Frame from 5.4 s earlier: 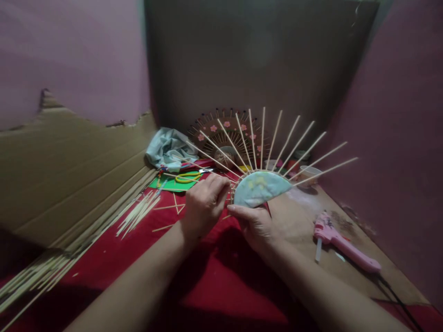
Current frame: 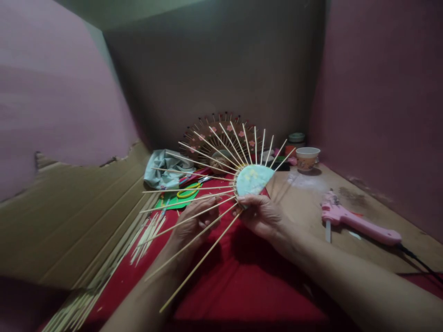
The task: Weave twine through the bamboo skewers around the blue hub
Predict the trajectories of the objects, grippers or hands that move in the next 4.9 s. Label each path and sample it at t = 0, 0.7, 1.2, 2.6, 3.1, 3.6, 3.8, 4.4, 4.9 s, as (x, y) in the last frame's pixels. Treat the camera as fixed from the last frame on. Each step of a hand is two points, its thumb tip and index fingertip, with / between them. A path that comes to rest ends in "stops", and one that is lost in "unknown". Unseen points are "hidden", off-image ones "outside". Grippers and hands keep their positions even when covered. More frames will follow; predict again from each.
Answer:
right hand: (239, 203)/(246, 196) (238, 205)/(244, 196) (239, 205)/(245, 196) (233, 197)/(236, 199) (230, 203)/(238, 203) (231, 206)/(241, 203) (232, 207)/(239, 202) (238, 201)/(244, 196) (237, 203)/(240, 198)

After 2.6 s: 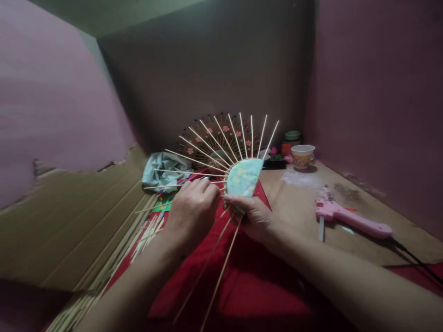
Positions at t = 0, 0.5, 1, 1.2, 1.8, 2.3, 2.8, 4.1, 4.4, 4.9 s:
blue half-round hub with bamboo skewers: (244, 177) (241, 177) (243, 178) (242, 179) (244, 179) (243, 182) (242, 183) (237, 186) (235, 188) (236, 189)
left hand: (219, 194)/(215, 200) (220, 201)/(216, 208) (216, 217)/(227, 206) (212, 221)/(223, 213) (215, 210)/(213, 213) (224, 206)/(221, 197) (224, 216)/(228, 209) (223, 205)/(223, 208) (222, 201)/(220, 205) (218, 205)/(216, 211)
right hand: (226, 197)/(230, 199) (223, 203)/(232, 202) (225, 206)/(236, 203) (226, 207)/(234, 202) (231, 201)/(238, 196) (231, 202)/(234, 197) (231, 205)/(235, 200) (230, 204)/(229, 205) (228, 203)/(226, 201) (227, 207)/(226, 202)

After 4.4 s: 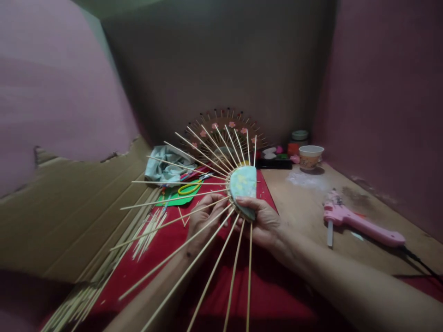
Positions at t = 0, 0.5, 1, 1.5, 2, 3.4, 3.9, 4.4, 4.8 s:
blue half-round hub with bamboo skewers: (243, 187) (244, 188) (248, 186) (257, 180) (251, 182) (233, 207) stops
pink hot glue gun: (355, 220) (355, 220) (355, 220) (355, 220) (355, 220) (344, 214) (264, 180) (228, 188) (229, 188)
left hand: (229, 200)/(227, 204) (226, 204)/(223, 210) (198, 205)/(198, 200) (208, 200)/(213, 190) (227, 181)/(230, 184) (219, 197)/(221, 202) (213, 196)/(216, 201) stops
right hand: (235, 202)/(233, 200) (234, 206)/(233, 201) (236, 203)/(240, 197) (237, 192)/(241, 187) (232, 188)/(234, 184) (353, 218)/(339, 196) (264, 190)/(260, 195) (235, 196)/(240, 207) (235, 195)/(240, 205)

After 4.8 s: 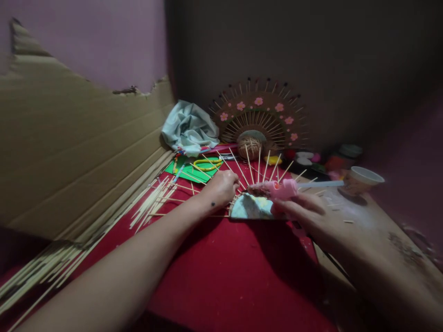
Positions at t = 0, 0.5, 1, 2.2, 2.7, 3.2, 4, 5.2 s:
blue half-round hub with bamboo skewers: (253, 207) (253, 207) (253, 207) (258, 205) (257, 203) (257, 195) (280, 203) (287, 207)
pink hot glue gun: (281, 191) (279, 191) (281, 191) hidden (431, 294) outside stops
left hand: (237, 184)/(237, 189) (237, 184)/(237, 190) (237, 184)/(238, 189) (238, 183)/(238, 189) (241, 184)/(239, 190) (242, 178)/(240, 181) (258, 185)/(260, 188) (260, 192)/(262, 193)

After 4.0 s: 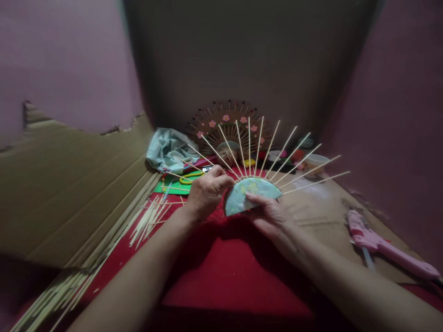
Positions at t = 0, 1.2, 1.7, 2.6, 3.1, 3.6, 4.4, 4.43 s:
blue half-round hub with bamboo skewers: (251, 194) (256, 195) (256, 196) (256, 194) (261, 189) (265, 181) (240, 180) (239, 180)
left hand: (232, 184)/(235, 186) (233, 189)/(237, 190) (232, 189)/(234, 190) (233, 182)/(235, 184) (230, 184)/(226, 201) (245, 187)/(245, 191) (231, 186)/(227, 184) (229, 185)/(226, 183)
right hand: (245, 194)/(247, 186) (251, 196)/(252, 190) (251, 197)/(252, 190) (251, 195)/(254, 190) (259, 188)/(262, 182) (263, 181)/(262, 178) (260, 186)/(263, 182) (259, 187)/(263, 183)

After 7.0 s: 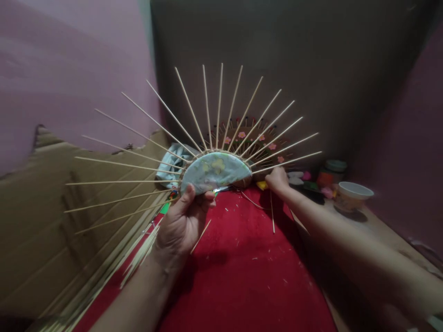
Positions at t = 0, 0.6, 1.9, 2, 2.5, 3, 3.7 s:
blue half-round hub with bamboo skewers: (215, 172) (215, 172) (239, 192) (241, 193) (241, 198) (242, 200) (247, 205)
strand of jute twine: (251, 200) (248, 199) (323, 242) (332, 276) (320, 290) (305, 278) (299, 269)
left hand: (192, 188)/(197, 183) (195, 189)/(198, 188) (224, 201)/(226, 203) (227, 203)/(228, 205) (227, 206)/(230, 205) (228, 209)/(231, 198) (235, 215)/(239, 197)
right hand: (268, 178)/(269, 172) (249, 203)/(252, 203) outside (405, 216)/(398, 220) (288, 211)/(278, 213) (276, 199)/(270, 201) (276, 186)/(267, 184)

